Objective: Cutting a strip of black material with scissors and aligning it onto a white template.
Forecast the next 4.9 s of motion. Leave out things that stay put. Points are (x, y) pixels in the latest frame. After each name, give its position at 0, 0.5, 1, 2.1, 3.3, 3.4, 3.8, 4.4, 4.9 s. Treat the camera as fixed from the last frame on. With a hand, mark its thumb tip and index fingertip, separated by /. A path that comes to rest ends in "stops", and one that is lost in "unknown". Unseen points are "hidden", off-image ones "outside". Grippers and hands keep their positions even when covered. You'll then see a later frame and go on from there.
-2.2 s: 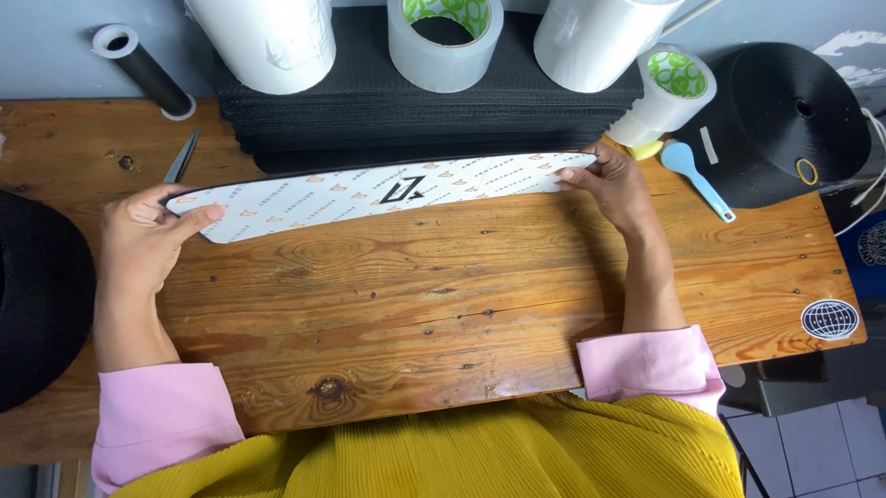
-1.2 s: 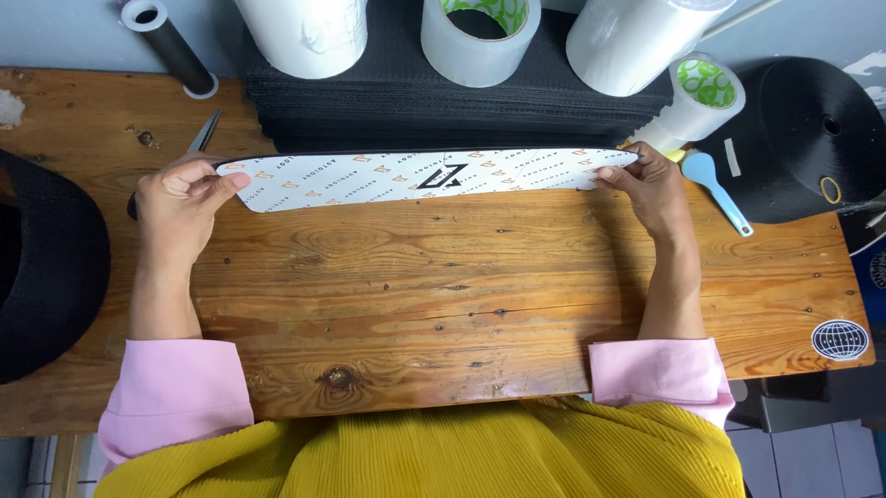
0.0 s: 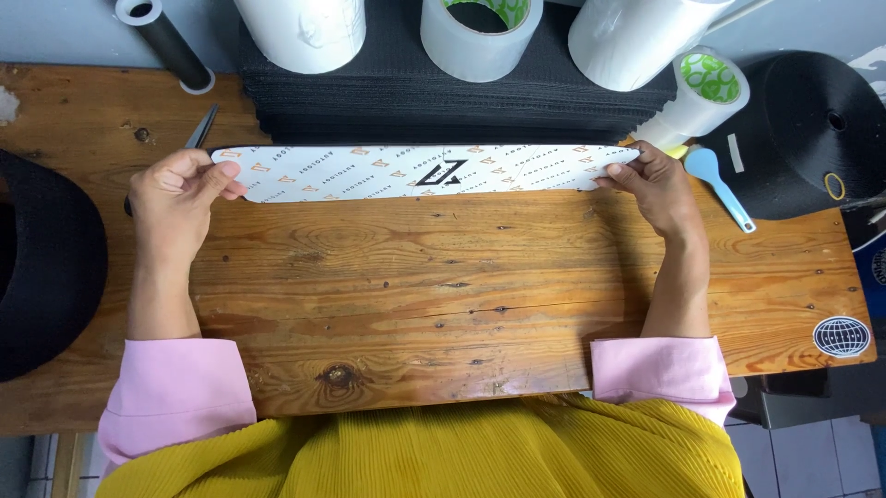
left hand: (236, 162)/(227, 171) (229, 157)/(224, 165) (226, 155)/(222, 169) (218, 164)/(215, 169) (237, 171)/(234, 167) (237, 170)/(235, 165) (237, 172)/(233, 164) (210, 184)/(201, 181) (218, 186)/(212, 183)
right hand: (609, 166)/(608, 163) (607, 167)/(607, 163) (607, 169)/(605, 167) (590, 191)/(593, 197) (595, 191)/(602, 197) (595, 191)/(596, 195) (595, 192)/(607, 201) (575, 203)/(589, 212) (584, 203)/(602, 214)

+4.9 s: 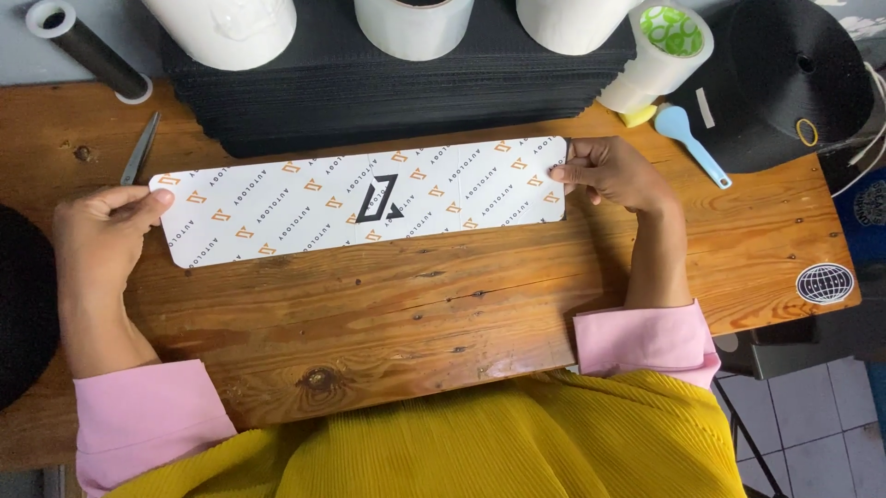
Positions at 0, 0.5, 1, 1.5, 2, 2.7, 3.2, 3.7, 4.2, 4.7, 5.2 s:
left hand: (168, 196)/(162, 193) (177, 193)/(174, 189) (158, 170)/(160, 174) (162, 172)/(165, 179) (158, 165)/(157, 168) (163, 161)/(158, 164) (168, 157)/(163, 160) (159, 150)/(166, 145) (152, 153)/(153, 155) (152, 151)/(154, 156) (164, 155)/(164, 157)
right hand: (550, 174)/(570, 184) (551, 177)/(561, 184) (579, 144)/(581, 143) (572, 145)/(574, 143) (571, 139)/(572, 137) (572, 137)/(577, 139) (575, 130)/(581, 131) (578, 130)/(574, 127) (580, 125)/(579, 125) (581, 128)/(583, 129) (591, 109)/(589, 130)

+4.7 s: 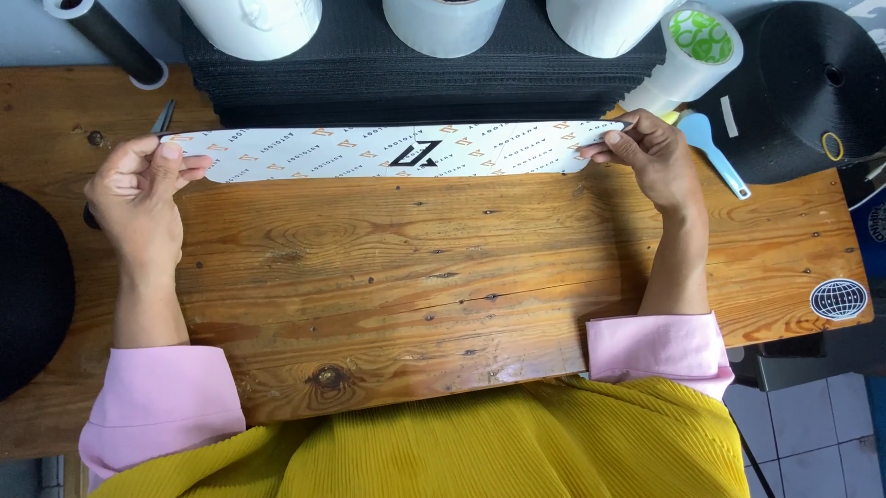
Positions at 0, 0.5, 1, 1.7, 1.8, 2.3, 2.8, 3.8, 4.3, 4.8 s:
left hand: (171, 142)/(173, 146) (183, 146)/(183, 148) (185, 145)/(186, 139) (186, 140)/(179, 128) (186, 140)/(185, 133) (183, 143)/(175, 122) (165, 139)/(172, 138) (178, 139)/(178, 144) stops
right hand: (607, 134)/(608, 136) (620, 117)/(615, 137) (607, 132)/(613, 124) (610, 129)/(616, 131) (610, 129)/(615, 132) (608, 130)/(613, 133) (608, 132)/(615, 134) (604, 132)/(608, 138) stops

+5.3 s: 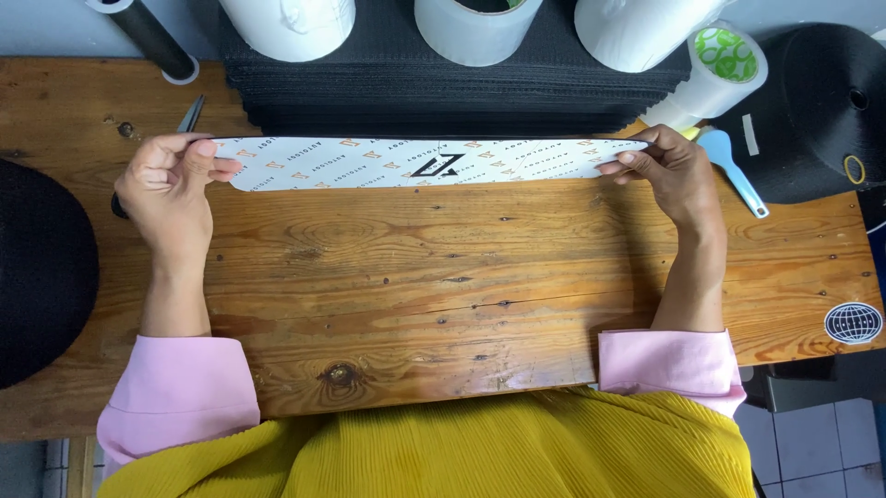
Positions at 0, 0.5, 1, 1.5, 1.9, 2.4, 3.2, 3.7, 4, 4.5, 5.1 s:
left hand: (204, 137)/(208, 145) (206, 136)/(209, 144) (207, 135)/(209, 143) (209, 137)/(212, 142) (210, 139)/(216, 138) (215, 142)/(219, 139) (228, 144)/(221, 174) (227, 148)/(231, 159) (224, 149)/(229, 155) (223, 147)/(230, 154) (221, 142)/(228, 162)
right hand: (621, 150)/(627, 155) (622, 150)/(620, 149) (620, 149)/(628, 155) (621, 152)/(625, 155) (624, 151)/(625, 152) (623, 152)/(626, 152) (624, 152)/(624, 153) (623, 155)/(623, 149) (624, 155)/(624, 149) (622, 154)/(620, 152) (616, 155)/(602, 154)

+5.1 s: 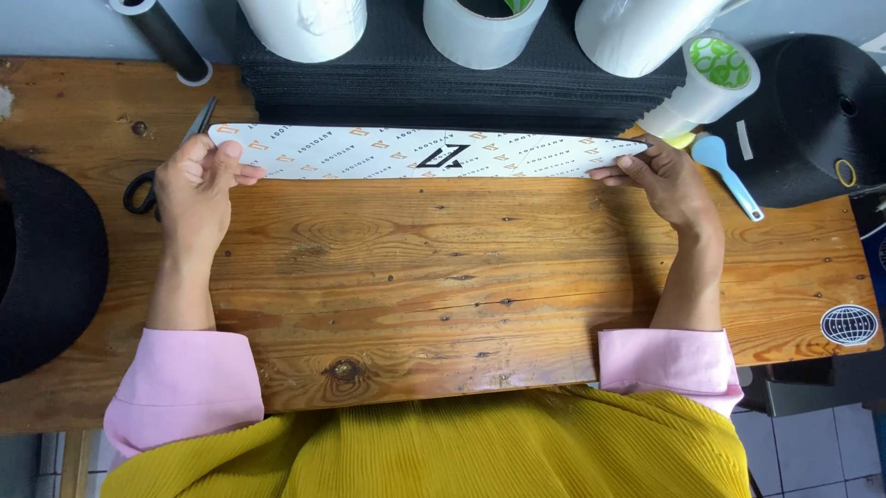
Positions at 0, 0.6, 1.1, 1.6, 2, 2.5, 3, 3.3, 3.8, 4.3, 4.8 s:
left hand: (234, 140)/(239, 160) (229, 141)/(237, 158) (232, 143)/(240, 156) (238, 151)/(230, 140) (237, 156)/(229, 144) (239, 153)/(236, 152) (233, 151)/(232, 149) (238, 151)/(237, 158) (233, 149)/(235, 152) (237, 156)/(238, 160) (214, 145)/(215, 144)

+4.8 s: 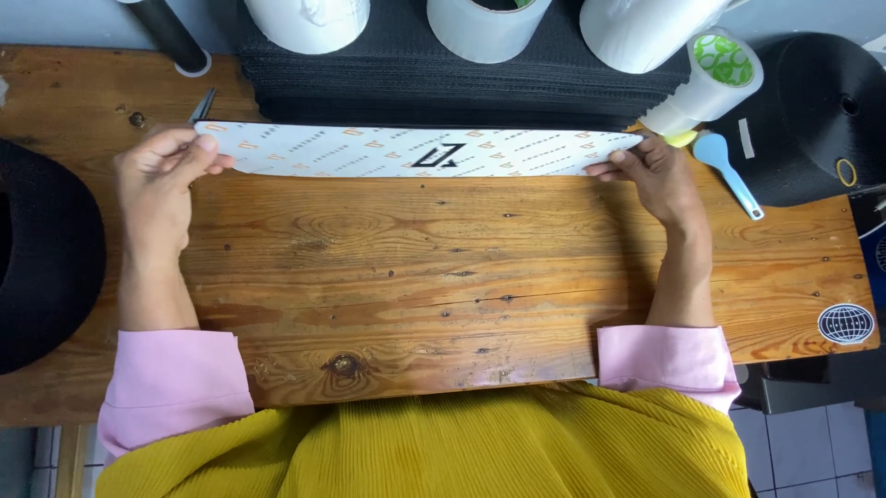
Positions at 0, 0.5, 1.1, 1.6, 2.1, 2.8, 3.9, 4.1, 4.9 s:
left hand: (213, 138)/(214, 137) (180, 126)/(182, 127) (182, 126)/(182, 125) (185, 132)/(184, 127) (194, 142)/(191, 144) (183, 209)/(174, 214) (521, 184)/(498, 197) (516, 179)/(496, 191) (516, 180)/(495, 190)
right hand: (609, 150)/(597, 158) (596, 157)/(614, 170) (590, 178)/(602, 186) (589, 180)/(604, 188) (586, 185)/(600, 191) (564, 198)/(593, 205) (532, 214)/(532, 214) (538, 204)/(530, 209) (521, 207)/(529, 220)

